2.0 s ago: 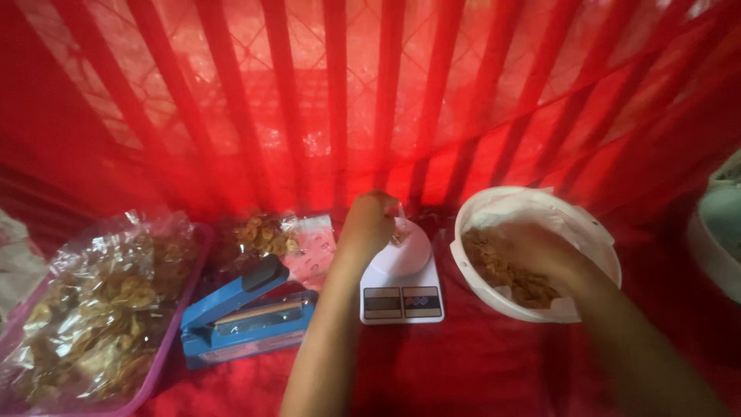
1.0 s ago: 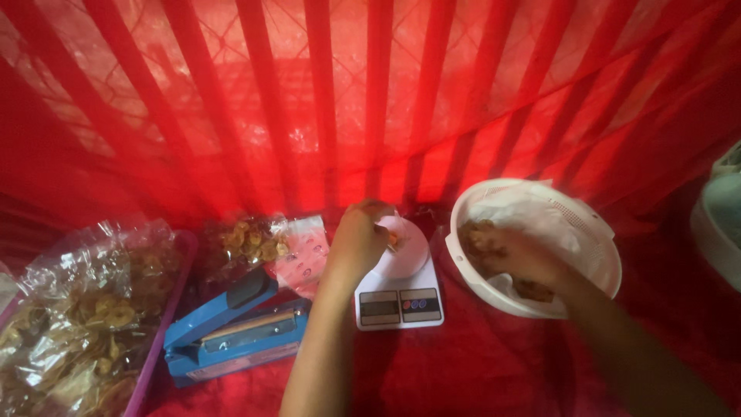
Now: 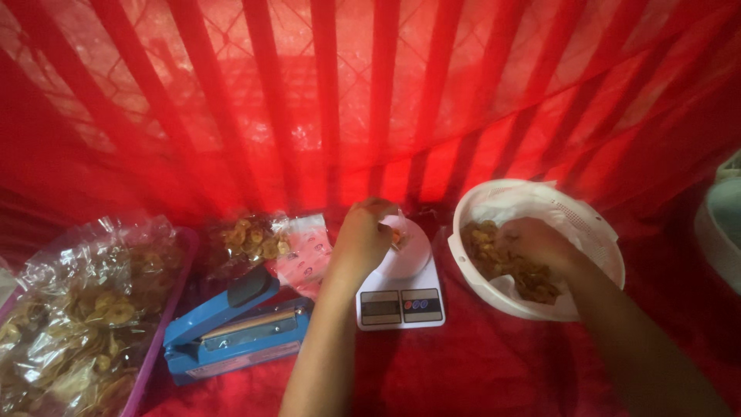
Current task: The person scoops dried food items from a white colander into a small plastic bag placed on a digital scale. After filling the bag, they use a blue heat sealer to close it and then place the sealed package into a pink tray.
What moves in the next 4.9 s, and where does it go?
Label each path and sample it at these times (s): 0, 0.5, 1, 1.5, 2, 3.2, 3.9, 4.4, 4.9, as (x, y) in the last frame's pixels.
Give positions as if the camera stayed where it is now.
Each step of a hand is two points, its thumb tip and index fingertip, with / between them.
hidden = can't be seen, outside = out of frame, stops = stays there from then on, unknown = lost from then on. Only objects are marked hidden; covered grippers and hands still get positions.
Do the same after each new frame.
left hand: (382, 229)/(399, 211) (387, 231)/(401, 209) (396, 241)/(406, 218) (390, 232)/(401, 219) (390, 247)/(383, 250) (403, 238)/(398, 237) (411, 244)/(416, 218) (404, 232)/(411, 218) (406, 246)/(413, 230)
right hand: (501, 245)/(500, 249) (513, 253)/(513, 248) (514, 231)/(511, 230) (404, 226)/(403, 215) (458, 236)/(458, 230) (513, 264)/(506, 255) (441, 238)/(449, 241) (506, 231)/(509, 230) (520, 272)/(517, 269)

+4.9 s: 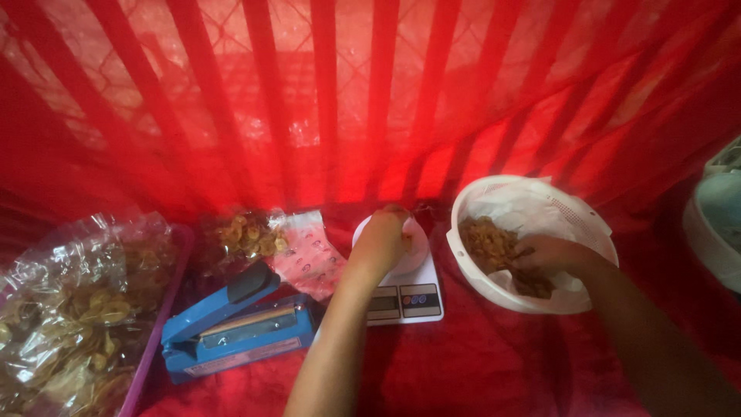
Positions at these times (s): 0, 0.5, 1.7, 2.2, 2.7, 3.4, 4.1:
small clear plastic bag of chips: (409, 236) (408, 239) (403, 238) (407, 246) (405, 247) (409, 251) (401, 252)
left hand: (406, 242)/(412, 225) (406, 243)/(408, 228) (404, 244)/(408, 233) (407, 241)/(391, 251) (392, 257)/(398, 257) (399, 254)/(398, 253) (393, 245)/(387, 246)
right hand: (517, 266)/(513, 263) (506, 248)/(500, 241) (405, 225)/(406, 216) (493, 233)/(494, 229) (538, 243)/(531, 239) (537, 267)/(531, 263) (476, 262)/(473, 261)

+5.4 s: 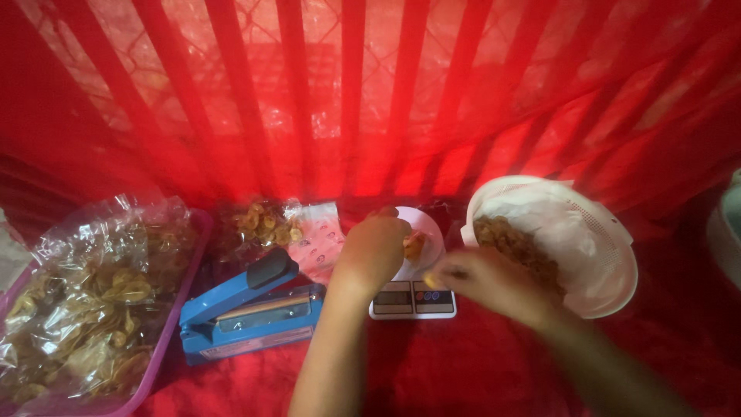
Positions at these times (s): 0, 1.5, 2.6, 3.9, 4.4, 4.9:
small clear plastic bag of chips: (415, 246) (424, 241) (428, 242) (421, 232) (418, 214) (415, 232)
left hand: (397, 243)/(401, 241) (420, 244)/(418, 244) (431, 243)/(420, 255) (412, 215)/(422, 208) (397, 206)/(408, 198) (401, 243)/(407, 235)
right hand: (436, 281)/(441, 276) (528, 271)/(528, 270) (512, 232)/(507, 232) (429, 222)/(424, 209) (431, 204)/(440, 212) (432, 249)/(432, 243)

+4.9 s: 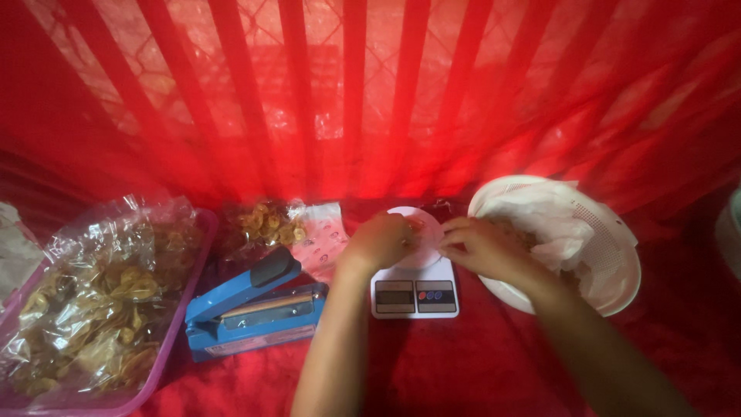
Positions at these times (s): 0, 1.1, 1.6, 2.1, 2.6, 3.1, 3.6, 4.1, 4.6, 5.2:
left hand: (410, 245)/(416, 238) (409, 248)/(422, 248) (411, 247)/(421, 243) (413, 248)/(423, 235) (412, 247)/(420, 239) (408, 247)/(419, 236) (400, 242)/(419, 232) (415, 254)/(420, 248) (413, 251)/(425, 250) (410, 255)/(416, 243)
right hand: (441, 252)/(441, 246) (552, 241)/(547, 238) (547, 253)/(547, 251) (526, 252)/(529, 247) (535, 239)/(533, 239) (515, 234)/(510, 230) (430, 259)/(427, 249) (523, 231)/(521, 231) (552, 235)/(542, 232) (472, 289)/(452, 274)

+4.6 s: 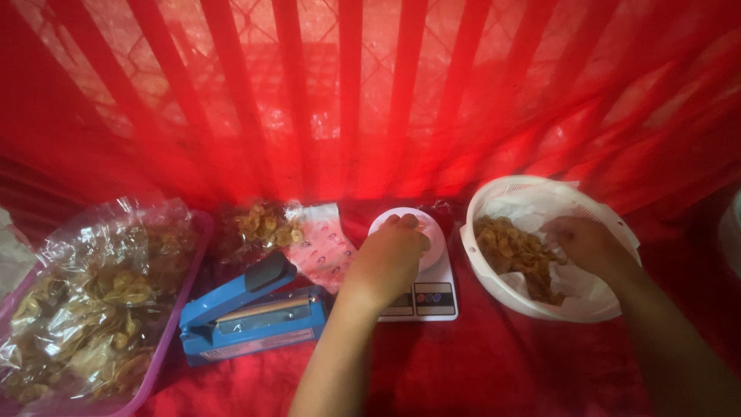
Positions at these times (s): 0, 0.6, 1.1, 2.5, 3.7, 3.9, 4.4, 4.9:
small clear plastic bag of chips: (423, 240) (410, 228) (416, 233) (447, 254) (409, 193) (416, 194) (412, 199) (431, 202)
left hand: (412, 253)/(424, 252) (409, 256)/(415, 244) (391, 232)/(385, 229) (428, 254)/(419, 246) (383, 174)/(364, 142) (401, 178)/(406, 177) (392, 172)/(401, 176) (416, 192)/(421, 184)
right hand: (553, 234)/(544, 230) (472, 291)/(452, 275) (446, 243)/(448, 236) (487, 239)/(478, 236) (434, 177)/(423, 177) (443, 181)/(432, 176) (446, 183)/(432, 180) (460, 177)/(448, 176)

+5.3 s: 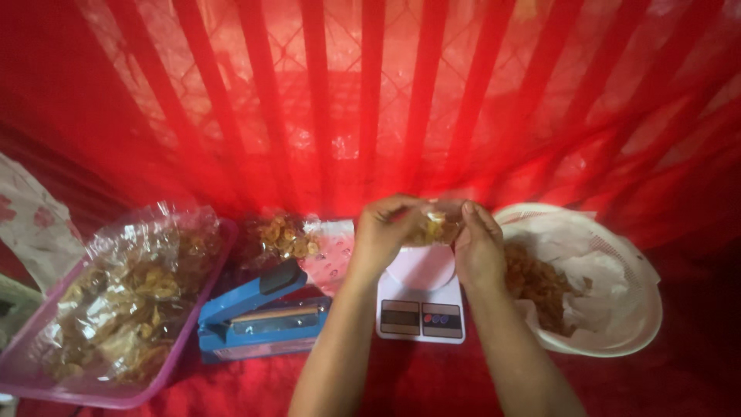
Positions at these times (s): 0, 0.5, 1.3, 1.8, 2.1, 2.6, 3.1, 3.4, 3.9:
small clear plastic bag of chips: (439, 222) (435, 219) (437, 225) (426, 220) (426, 223) (435, 222) (441, 222) (449, 214) (462, 209)
left hand: (423, 209)/(430, 204) (425, 206)/(427, 205) (431, 206)/(430, 207) (420, 199)/(415, 197) (424, 198)/(421, 198) (419, 196)/(418, 197) (413, 197)/(421, 196) (425, 204)/(431, 205) (430, 218)/(431, 222)
right hand: (468, 204)/(451, 203) (468, 203)/(450, 204) (469, 207)/(455, 204) (440, 216)/(433, 209) (447, 216)/(444, 209) (464, 204)/(451, 208) (475, 197)/(458, 199) (489, 200)/(472, 198) (504, 194)/(487, 193)

